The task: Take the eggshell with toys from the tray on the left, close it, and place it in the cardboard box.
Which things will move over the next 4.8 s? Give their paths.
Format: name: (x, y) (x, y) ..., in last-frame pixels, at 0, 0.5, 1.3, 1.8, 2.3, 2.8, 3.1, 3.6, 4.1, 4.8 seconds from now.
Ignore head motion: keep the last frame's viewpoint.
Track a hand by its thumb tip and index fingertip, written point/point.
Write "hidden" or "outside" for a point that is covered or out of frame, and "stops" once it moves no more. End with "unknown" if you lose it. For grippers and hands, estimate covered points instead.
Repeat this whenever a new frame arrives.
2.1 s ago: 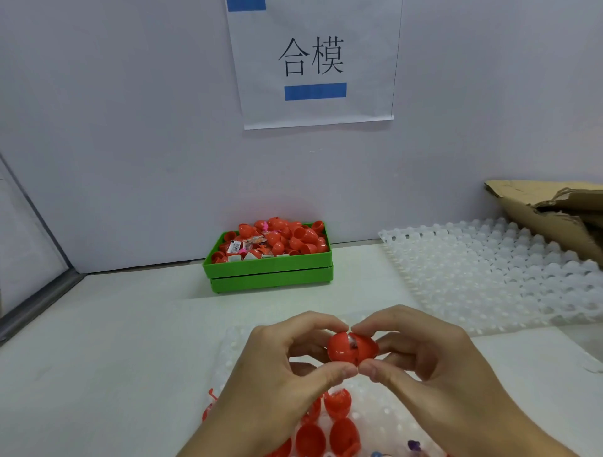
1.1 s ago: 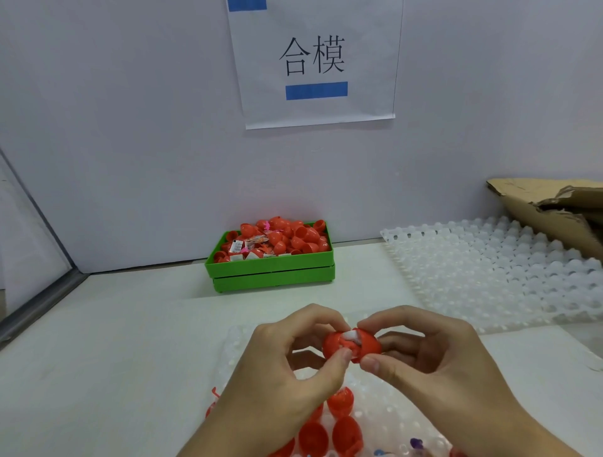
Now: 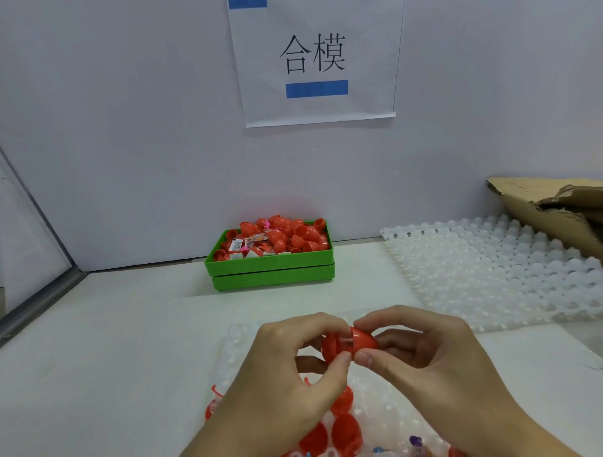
red plastic toy eggshell: (350, 345) (346, 339) (349, 338) (350, 344) (348, 347) (329, 333) (334, 339) (335, 333) (339, 339) (337, 322)
left hand: (350, 358)/(365, 341) (353, 351)/(356, 338) (352, 356)/(347, 317) (351, 363)/(350, 328) (341, 364)/(350, 338) (350, 353)/(340, 328) (362, 380)/(342, 313) (353, 373)/(350, 300) (349, 375)/(346, 322) (337, 347)/(339, 289)
right hand: (351, 364)/(350, 330) (357, 355)/(347, 324) (353, 356)/(351, 325) (354, 361)/(350, 336) (353, 357)/(347, 339) (327, 345)/(319, 313) (337, 357)/(325, 291) (336, 357)/(317, 319) (346, 352)/(319, 336) (354, 329)/(342, 309)

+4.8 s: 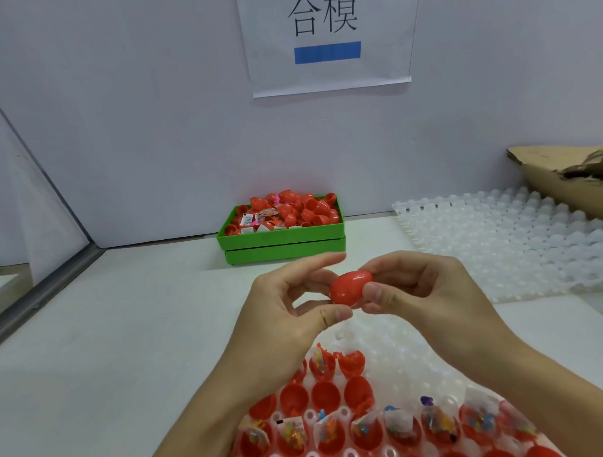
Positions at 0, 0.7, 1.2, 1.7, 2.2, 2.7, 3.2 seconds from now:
red plastic toy eggshell: (351, 288) (351, 302) (348, 305) (352, 290) (354, 303) (342, 286) (388, 276)
left hand: (350, 312)/(352, 256) (356, 318)/(355, 286) (339, 317)/(352, 298) (346, 305)/(355, 270) (339, 317)/(359, 292) (353, 301)/(349, 274) (369, 315)/(354, 273)
right hand: (367, 294)/(355, 276) (357, 307)/(355, 300) (353, 311)/(350, 304) (359, 288)/(325, 287) (353, 308)/(331, 292) (360, 274)/(337, 276) (399, 261)/(383, 263)

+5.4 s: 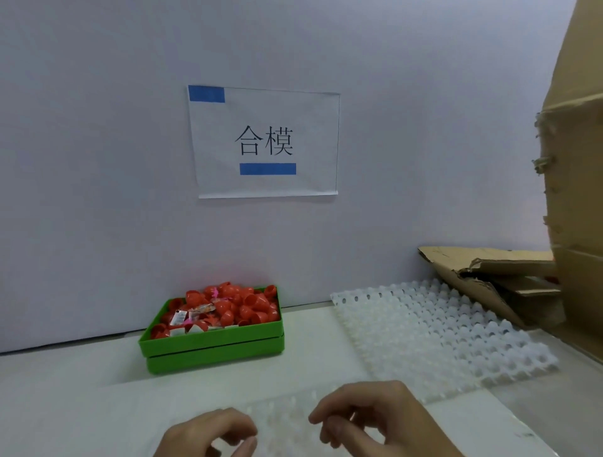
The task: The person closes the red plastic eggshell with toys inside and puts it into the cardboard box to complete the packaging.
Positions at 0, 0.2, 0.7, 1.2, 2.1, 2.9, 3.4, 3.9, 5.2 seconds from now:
red plastic toy eggshell: outside outside outside outside outside outside outside outside (279, 439)
small white toy packet: hidden hidden hidden hidden hidden (302, 439) (272, 451) outside hidden

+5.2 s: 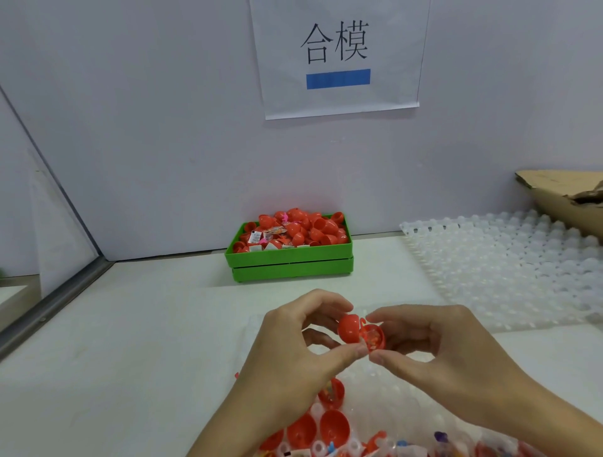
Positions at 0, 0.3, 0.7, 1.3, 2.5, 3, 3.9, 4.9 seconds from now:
red plastic toy eggshell: (362, 333) (358, 333) (360, 340) (370, 337) (374, 326) (373, 329) (351, 316) (355, 312)
left hand: (367, 348)/(360, 313) (361, 341)/(362, 313) (364, 349)/(369, 332) (371, 359)/(373, 317) (371, 346)/(379, 302) (367, 345)/(378, 307) (366, 335)/(366, 291) (384, 358)/(362, 276)
right hand: (369, 358)/(358, 327) (367, 359)/(354, 325) (365, 369)/(358, 330) (374, 363)/(376, 331) (382, 348)/(374, 316) (373, 350)/(373, 317) (360, 321)/(337, 301) (354, 322)/(339, 298)

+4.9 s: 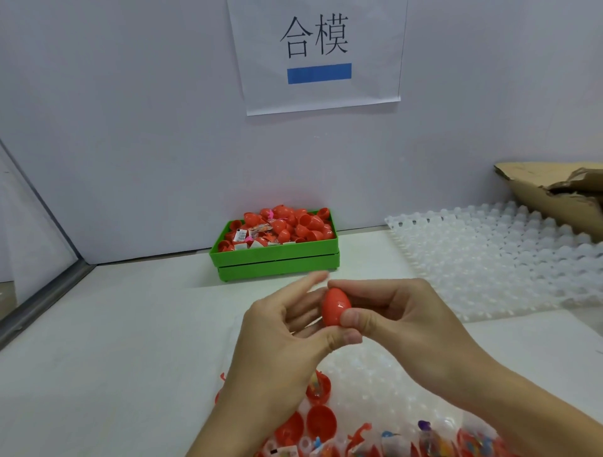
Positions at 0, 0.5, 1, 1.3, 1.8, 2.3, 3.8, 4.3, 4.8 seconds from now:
red plastic toy eggshell: (336, 307) (333, 313) (331, 303) (344, 300) (342, 323) (345, 311) (339, 310) (325, 299) (351, 305)
left hand: (366, 351)/(344, 271) (347, 343)/(334, 285) (330, 323)/(334, 277) (345, 326)/(341, 280) (333, 336)/(344, 317) (341, 322)/(350, 281) (353, 327)/(354, 298) (320, 302)/(329, 286) (359, 323)/(346, 289)
right hand: (336, 317)/(320, 294) (330, 320)/(308, 304) (346, 318)/(334, 290) (352, 318)/(341, 287) (346, 332)/(328, 309) (342, 333)/(324, 291) (347, 283)/(310, 326) (365, 288)/(334, 328) (351, 330)/(339, 281)

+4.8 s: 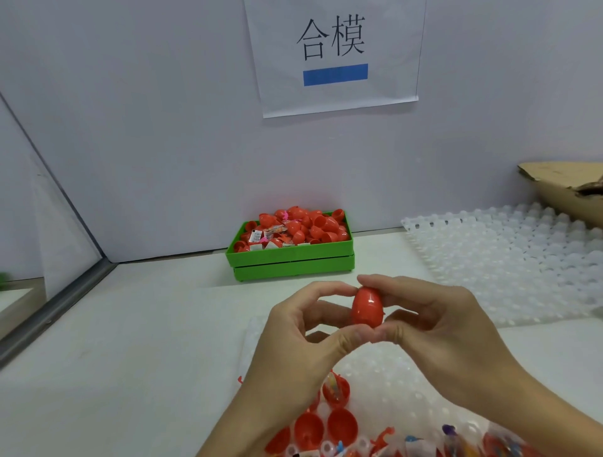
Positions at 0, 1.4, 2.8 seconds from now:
left hand: (376, 326)/(362, 291) (358, 321)/(355, 311) unknown
right hand: (367, 333)/(355, 283) (371, 331)/(367, 313) unknown

